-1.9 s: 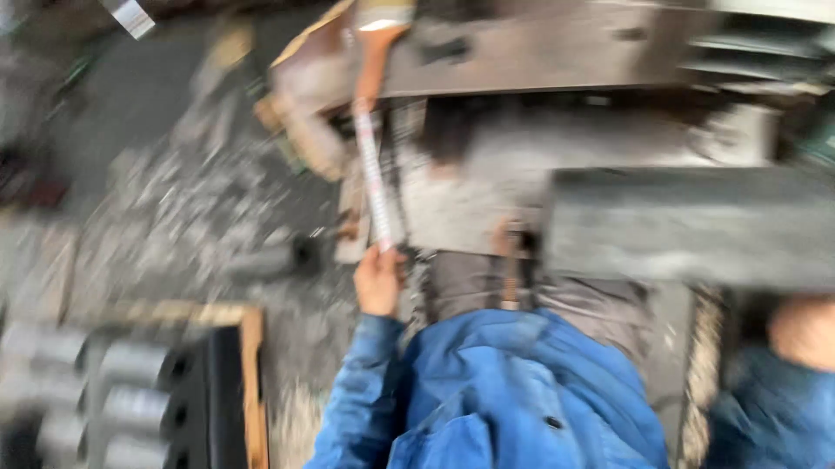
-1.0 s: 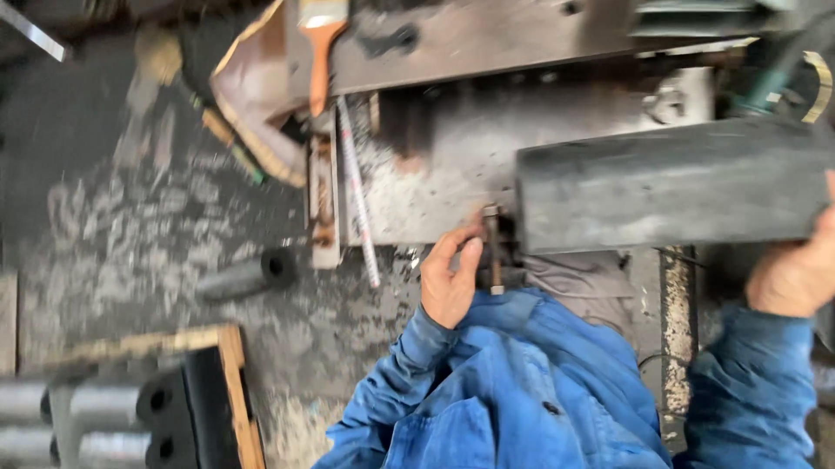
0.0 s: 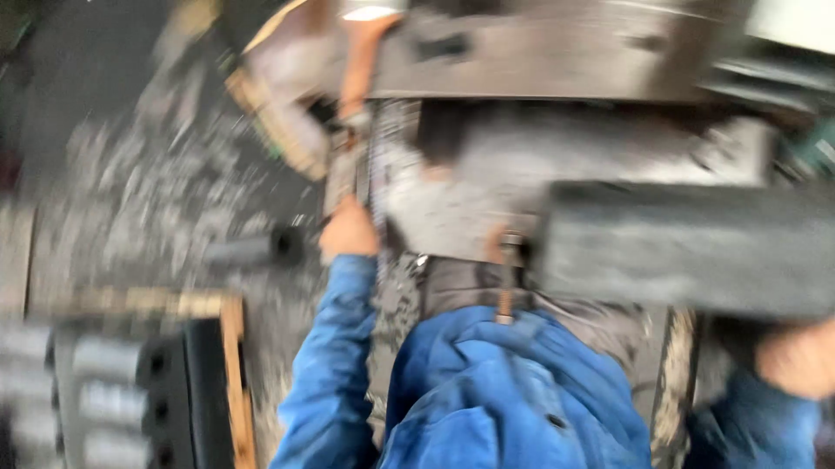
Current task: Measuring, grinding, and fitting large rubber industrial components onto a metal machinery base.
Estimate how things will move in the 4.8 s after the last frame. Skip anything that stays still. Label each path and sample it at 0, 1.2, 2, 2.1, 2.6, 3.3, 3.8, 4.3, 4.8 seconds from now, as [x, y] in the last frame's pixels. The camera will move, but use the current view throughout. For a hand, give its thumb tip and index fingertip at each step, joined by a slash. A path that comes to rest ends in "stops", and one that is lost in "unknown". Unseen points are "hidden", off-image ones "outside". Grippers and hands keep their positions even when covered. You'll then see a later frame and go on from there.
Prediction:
large black rubber D-shaped fender: [691, 248] outside outside outside outside outside outside [777, 331] [769, 334]
left hand: [362, 215]/[356, 212] outside outside outside outside outside outside outside outside
right hand: outside outside [827, 350]/outside [822, 355]/outside [821, 379]/outside [813, 378]/[829, 360] [781, 356]/[785, 341] [746, 316]/[723, 310] [732, 321]/[718, 312]

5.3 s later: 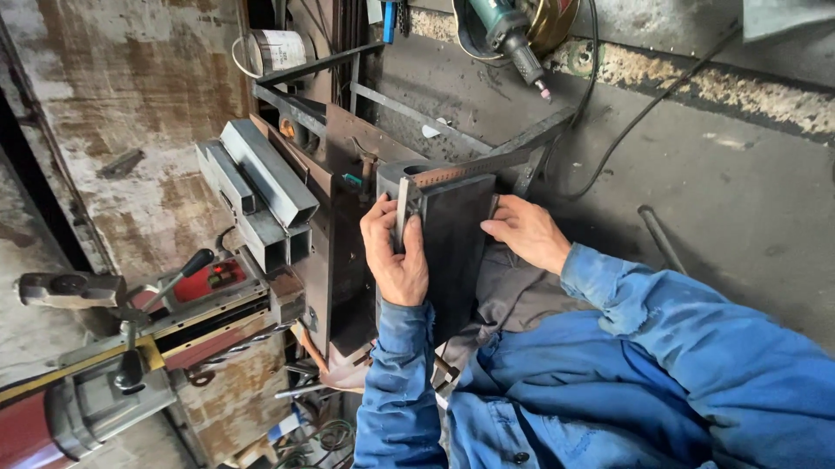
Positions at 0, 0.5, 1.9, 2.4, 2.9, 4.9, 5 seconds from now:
large black rubber D-shaped fender: [441, 241] [444, 237] hidden hidden [541, 107] [460, 266] [471, 269]
steel try square: [420, 180] [426, 180] [409, 411] [414, 383] [402, 439] [427, 361] [427, 361]
left hand: [414, 219]/[402, 217] [415, 219]/[400, 217] [440, 452]/[441, 438] [422, 394]/[426, 386] [415, 460]/[413, 460] unknown

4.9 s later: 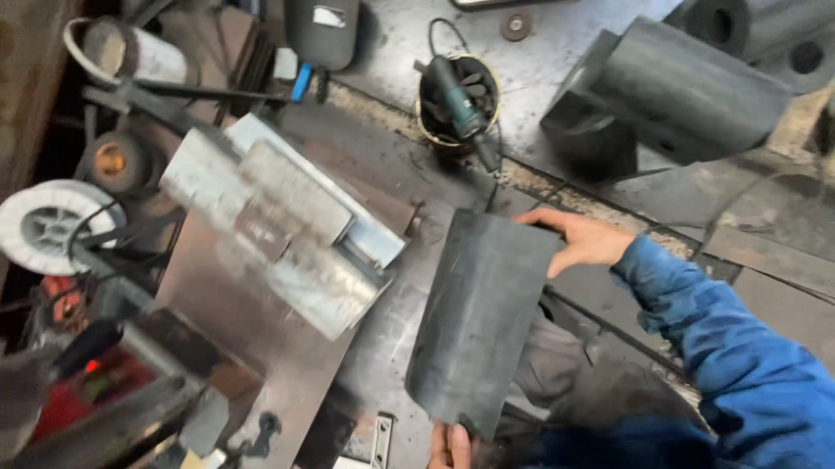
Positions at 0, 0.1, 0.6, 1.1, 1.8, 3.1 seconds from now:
large black rubber D-shaped fender: [480, 319] [477, 324] [535, 296] [461, 384] [458, 384] [706, 65]
black power cable: [737, 208] [737, 208] [737, 208] [737, 208] [737, 208] outside
right hand: [546, 281]/[511, 225] [546, 283]/[510, 222] [582, 324]/[598, 256] outside/[424, 454] [494, 460]/[522, 357] outside

